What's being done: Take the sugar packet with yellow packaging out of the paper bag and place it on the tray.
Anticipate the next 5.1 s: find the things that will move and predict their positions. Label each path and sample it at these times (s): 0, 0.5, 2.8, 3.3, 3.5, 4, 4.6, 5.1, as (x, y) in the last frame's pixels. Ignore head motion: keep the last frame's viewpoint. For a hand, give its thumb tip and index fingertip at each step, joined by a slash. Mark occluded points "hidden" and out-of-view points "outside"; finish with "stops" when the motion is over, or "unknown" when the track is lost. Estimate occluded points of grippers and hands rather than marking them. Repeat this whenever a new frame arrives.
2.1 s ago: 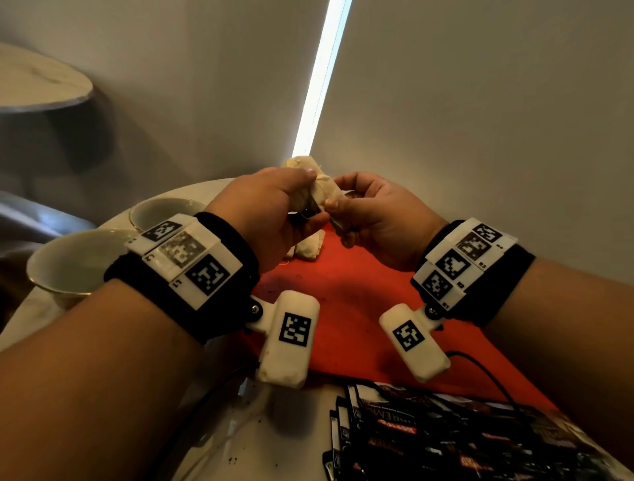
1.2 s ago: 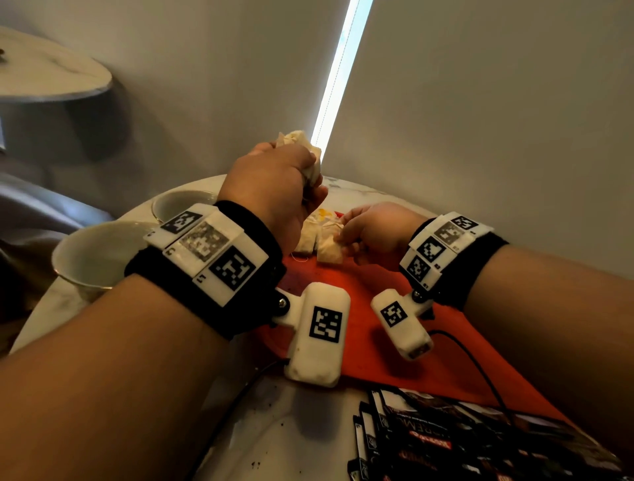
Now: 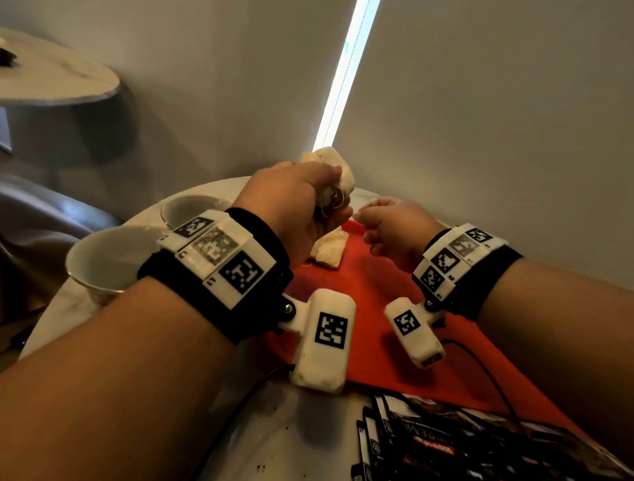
bunch of white tea bags: (332, 173) (331, 189) hidden hidden hidden (303, 156) (344, 175) (346, 176)
white tea bag: hidden (361, 185) (309, 231) (306, 245) stops
left hand: (337, 171)/(328, 174) (352, 173)/(347, 184) unknown
right hand: (354, 217)/(357, 216) (359, 203)/(356, 199) (320, 231)/(315, 221) (317, 237)/(313, 229) (315, 223)/(317, 221) (321, 235)/(316, 232) (369, 165)/(357, 181) (361, 202)/(364, 195)

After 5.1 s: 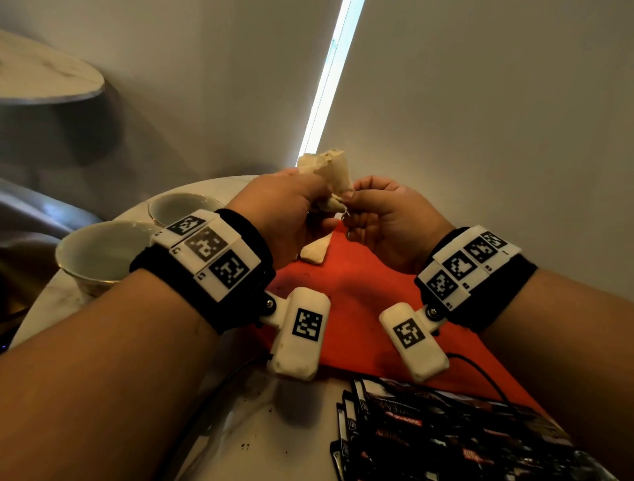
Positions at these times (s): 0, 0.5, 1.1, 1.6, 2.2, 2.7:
bunch of white tea bags: (327, 176) (316, 185) (307, 176) (284, 142) (294, 152) (303, 169)
white tea bag: hidden (346, 193) (351, 216) (320, 244) stops
white tea bag: hidden hidden (323, 183) (303, 146) (310, 156) (328, 181)
left hand: (330, 189)/(335, 183) (336, 200)/(342, 203) (314, 179)/(316, 177) (288, 144)/(285, 137) (295, 155)/(294, 148) (318, 179)/(318, 176)
right hand: (341, 200)/(345, 194) (342, 199)/(342, 190) (349, 214)/(347, 200) (328, 244)/(328, 238) (329, 245)/(329, 236) (356, 180)/(342, 205)

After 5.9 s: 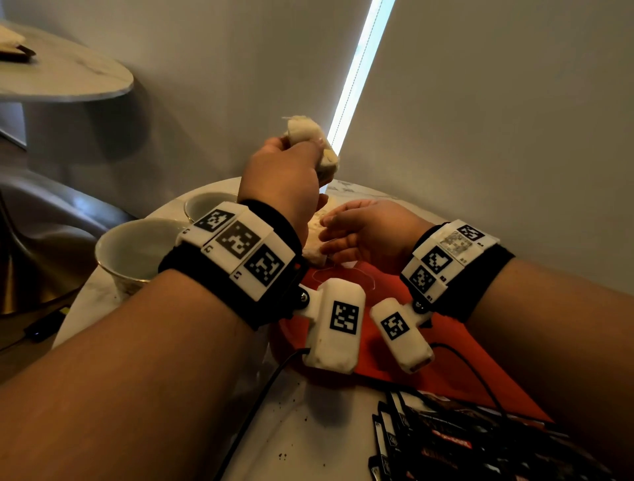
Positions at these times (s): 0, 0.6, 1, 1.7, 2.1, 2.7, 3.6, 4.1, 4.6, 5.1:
bunch of white tea bags: (313, 144) (355, 181) (356, 188) (352, 185) (336, 162) (336, 160) (339, 181) (341, 195) (328, 183) (332, 170)
white tea bag: hidden hidden hidden (374, 208) (377, 226) (342, 252) (344, 257) (344, 257) (344, 257) hidden
white tea bag: hidden hidden hidden hidden hidden hidden (343, 180) (359, 193) (358, 241) (340, 259)
left hand: (320, 145)/(312, 138) (365, 186)/(357, 188) (365, 204)/(360, 200) (349, 186)/(354, 191) (334, 158)/(334, 157) (331, 155)/(330, 157) (338, 175)/(332, 178) (347, 182)/(353, 190) (322, 177)/(325, 155) (327, 168)/(325, 155)
right hand: (326, 225)/(322, 225) (375, 169)/(367, 181) (368, 190)/(369, 183) (371, 212)/(370, 193) (381, 225)/(379, 217) (352, 248)/(352, 243) (362, 197)/(362, 208) (364, 200)/(368, 195) (365, 237)/(358, 225) (348, 257)/(343, 246)

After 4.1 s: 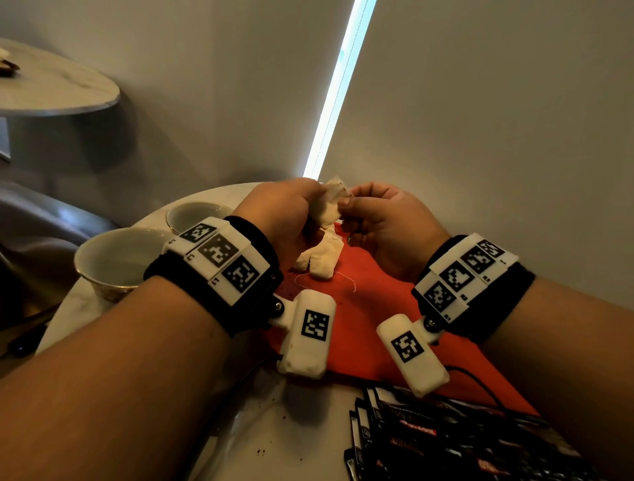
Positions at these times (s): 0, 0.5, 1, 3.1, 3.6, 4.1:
bunch of white tea bags: (319, 202) (306, 191) (309, 179) hidden hidden hidden
white tea bag: (334, 200) (336, 246) (322, 263) stops
white tea bag: hidden hidden hidden (318, 232) (302, 253) (303, 260)
left hand: (323, 190)/(331, 197) (300, 185)/(302, 165) (304, 177)/(302, 165) unknown
right hand: (340, 207)/(343, 202) (344, 242)/(337, 230) (329, 262)/(324, 251) (329, 227)/(324, 217) (308, 240)/(308, 239) (329, 241)/(323, 251)

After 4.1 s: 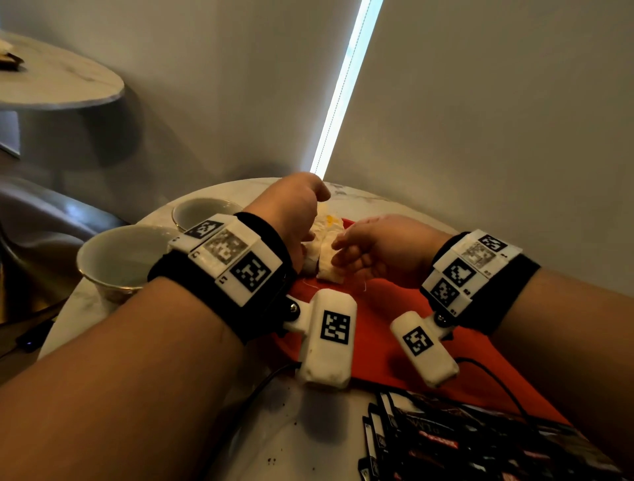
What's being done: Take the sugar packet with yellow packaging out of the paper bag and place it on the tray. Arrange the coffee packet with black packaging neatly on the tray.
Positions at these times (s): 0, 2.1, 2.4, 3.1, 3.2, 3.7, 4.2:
right hand: (339, 238)/(333, 249) (358, 196)/(341, 216) (418, 203)/(397, 224) outside/(604, 414) outside/(602, 421) outside/(556, 448) outside/(567, 453)

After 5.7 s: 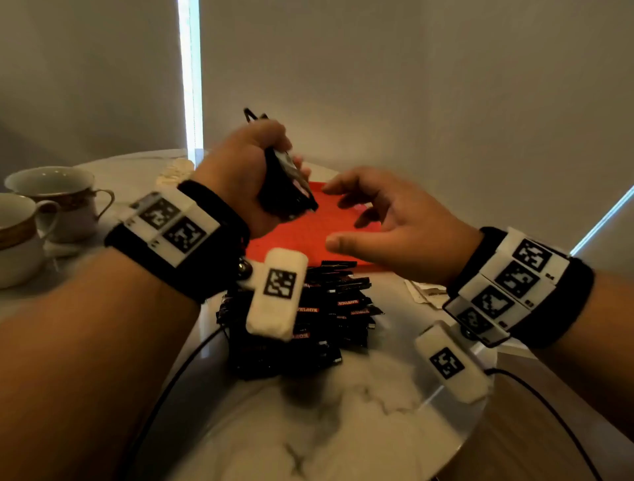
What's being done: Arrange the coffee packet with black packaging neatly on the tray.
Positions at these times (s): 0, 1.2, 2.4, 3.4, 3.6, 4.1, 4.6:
stack of black coffee packets: (284, 178) (229, 183) (235, 194) (250, 185) (252, 188) (243, 179) (245, 184)
small stack of black coffee packets: hidden (324, 292) (364, 298) (268, 176) (272, 180) (260, 173) (261, 179)
left hand: (291, 142)/(294, 144) (237, 135)/(245, 149) (241, 147)/(248, 162) (264, 132)/(284, 158) (274, 151)/(288, 165) (246, 139)/(260, 150) (248, 145)/(260, 155)
right hand: (329, 241)/(321, 190) (322, 314)/(304, 296) (374, 266)/(369, 267) (285, 184)/(280, 184) (280, 203)/(278, 182) (372, 314)/(347, 239) (379, 345)/(346, 294)

